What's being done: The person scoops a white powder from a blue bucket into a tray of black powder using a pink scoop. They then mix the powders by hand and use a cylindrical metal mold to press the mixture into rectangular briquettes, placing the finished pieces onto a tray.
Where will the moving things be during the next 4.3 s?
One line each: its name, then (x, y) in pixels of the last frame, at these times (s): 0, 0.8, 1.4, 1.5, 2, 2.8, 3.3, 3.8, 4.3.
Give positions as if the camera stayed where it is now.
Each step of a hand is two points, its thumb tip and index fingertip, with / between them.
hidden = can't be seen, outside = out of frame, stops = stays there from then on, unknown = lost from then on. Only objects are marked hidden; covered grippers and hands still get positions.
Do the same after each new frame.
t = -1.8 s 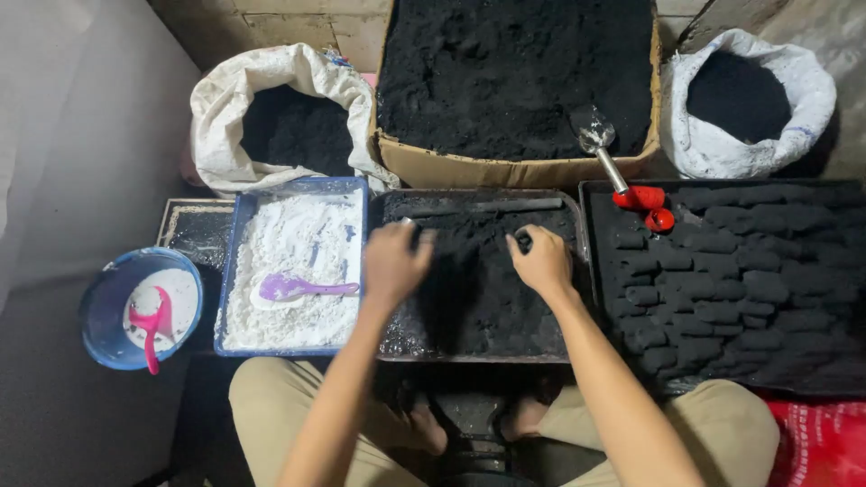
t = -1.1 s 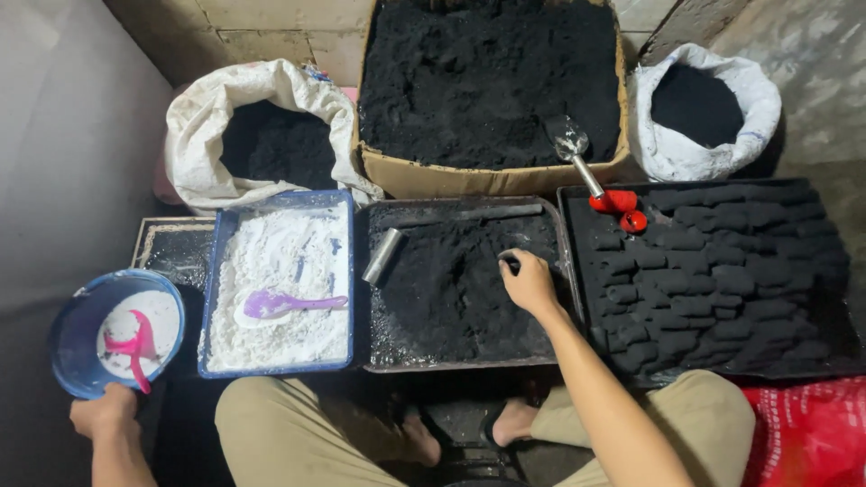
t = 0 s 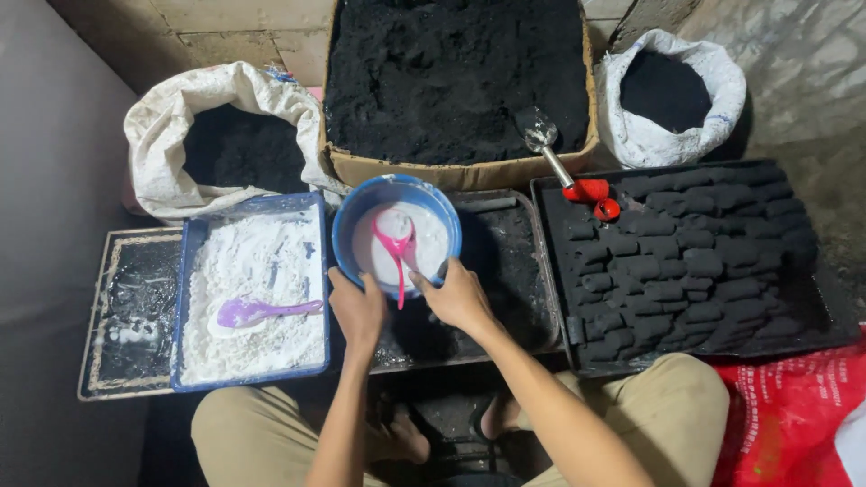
blue plastic bucket: (396, 237) (377, 249) (385, 227) (394, 226) (419, 224) (300, 231) (260, 256) (383, 231) (404, 226)
pink plastic scoop: (399, 252) (426, 225) (473, 255) (472, 261) (470, 272) (476, 258) (475, 255) (457, 276) (461, 276)
left hand: (360, 277)/(348, 274) (329, 280)/(333, 279) (341, 255)/(330, 238) (346, 253)/(336, 233) (376, 249)/(362, 218) (258, 270)/(266, 283) (220, 297)/(226, 309) (335, 262)/(335, 253) (361, 254)/(346, 226)
right hand: (416, 276)/(443, 279) (474, 230)/(467, 224) (510, 265)/(505, 259) (512, 274)/(505, 266) (506, 286)/(499, 278) (506, 278)/(507, 272) (504, 282)/(503, 273) (489, 290)/(480, 285) (493, 290)/(485, 287)

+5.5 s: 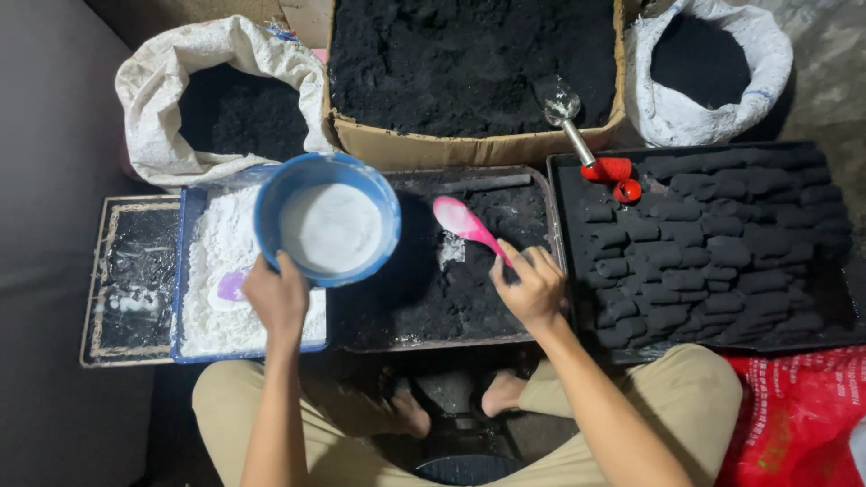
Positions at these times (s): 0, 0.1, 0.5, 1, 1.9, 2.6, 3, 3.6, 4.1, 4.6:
blue plastic bucket: (327, 219) (349, 219) (348, 220) (155, 272) (99, 302) (106, 296) stops
pink plastic scoop: (468, 225) (461, 208) (389, 230) (186, 262) (125, 286) (130, 280) stops
left hand: (279, 256)/(288, 270) (299, 250)/(309, 264) (296, 253)/(304, 266) (129, 333)/(125, 331) (97, 360)/(104, 358) (183, 298)/(165, 300) (459, 266)/(440, 231) (438, 261)/(420, 223) stops
right hand: (503, 255)/(497, 243) (501, 241)/(494, 228) (472, 228)/(468, 209) (441, 297)/(499, 239) (424, 284)/(469, 230) (445, 296)/(502, 231) (475, 251)/(492, 218) (447, 262)/(437, 239) (449, 286)/(432, 239) (461, 271)/(450, 225)

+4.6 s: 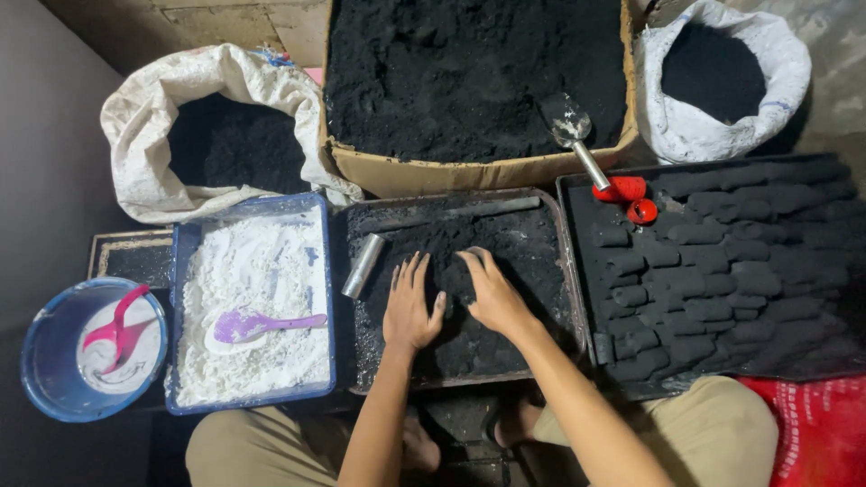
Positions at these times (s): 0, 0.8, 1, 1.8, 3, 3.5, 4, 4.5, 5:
left hand: (445, 296)/(428, 256) (457, 293)/(442, 255) (456, 287)/(447, 263) (452, 282)/(447, 267) (466, 286)/(465, 283) (467, 301)/(469, 286) (465, 299)/(467, 262) (434, 266)/(435, 267) (445, 283)/(445, 262)
right hand: (472, 304)/(459, 256) (468, 302)/(457, 266) (470, 298)/(462, 267) (469, 295)/(460, 259) (472, 286)/(477, 250) (469, 289)/(488, 236) (469, 296)/(473, 253) (462, 292)/(464, 249) (475, 298)/(473, 265)

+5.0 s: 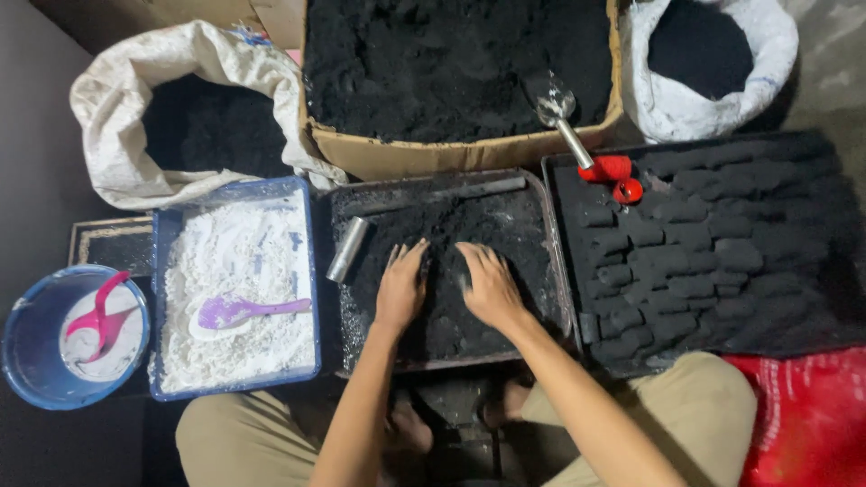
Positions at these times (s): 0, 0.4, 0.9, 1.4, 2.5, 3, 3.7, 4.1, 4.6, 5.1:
left hand: (428, 265)/(429, 244) (430, 281)/(434, 254) (420, 275)/(421, 251) (437, 269)/(433, 243) (426, 280)/(429, 252) (443, 275)/(451, 252) (419, 274)/(419, 246) (422, 276)/(418, 247) (424, 275)/(417, 248) (419, 267)/(393, 235)
right hand: (459, 280)/(457, 247) (457, 303)/(444, 259) (469, 305)/(474, 243) (450, 287)/(441, 252) (468, 276)/(453, 242) (468, 293)/(462, 250) (433, 280)/(425, 246) (452, 298)/(456, 255) (464, 276)/(451, 245) (435, 269)/(418, 246)

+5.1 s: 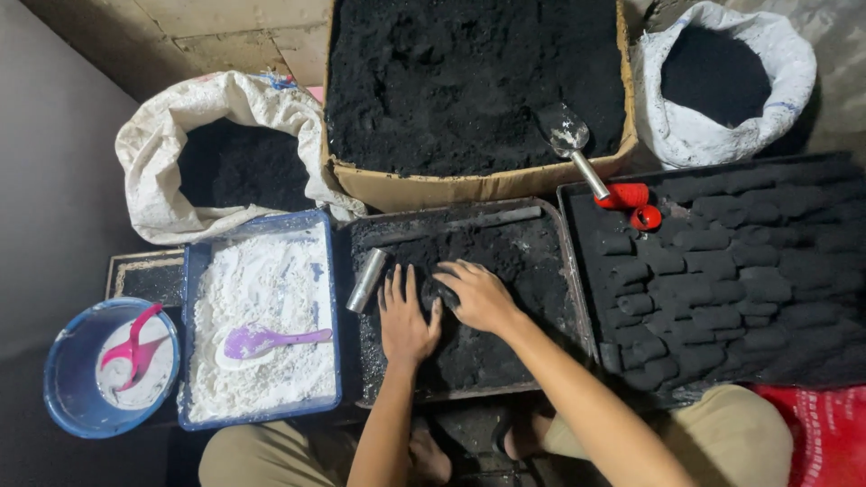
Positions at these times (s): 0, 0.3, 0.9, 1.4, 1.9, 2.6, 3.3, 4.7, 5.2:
left hand: (439, 300)/(413, 268) (445, 303)/(422, 270) (446, 308)/(435, 276) (471, 329)/(453, 277) (455, 304)/(447, 288) (458, 300)/(456, 266) (441, 289)/(431, 244) (446, 309)/(436, 279) (437, 308)/(436, 278)
right hand: (455, 301)/(437, 278) (482, 318)/(503, 250) (481, 305)/(469, 275) (474, 302)/(473, 273) (477, 302)/(478, 274) (480, 299)/(485, 274) (482, 297)/(487, 273) (456, 293)/(453, 279) (453, 329)/(448, 277)

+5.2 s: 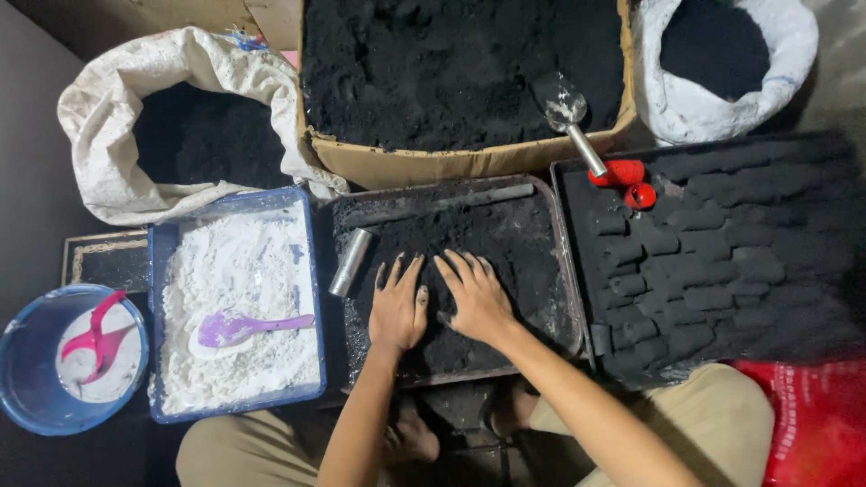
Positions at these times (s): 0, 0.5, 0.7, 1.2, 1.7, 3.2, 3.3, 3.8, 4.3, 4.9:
left hand: (424, 290)/(423, 259) (428, 292)/(417, 259) (434, 294)/(420, 257) (441, 297)/(420, 261) (418, 292)/(418, 263) (447, 309)/(437, 270) (451, 317)/(440, 266) (438, 279)/(428, 268) (444, 303)/(425, 245) (471, 267)/(464, 246)
right hand: (440, 312)/(436, 258) (464, 338)/(458, 258) (462, 327)/(456, 260) (461, 265)/(450, 258) (431, 282)/(427, 246) (461, 328)/(466, 250) (466, 325)/(452, 257) (468, 297)/(455, 265) (490, 300)/(491, 231) (491, 306)/(486, 248)

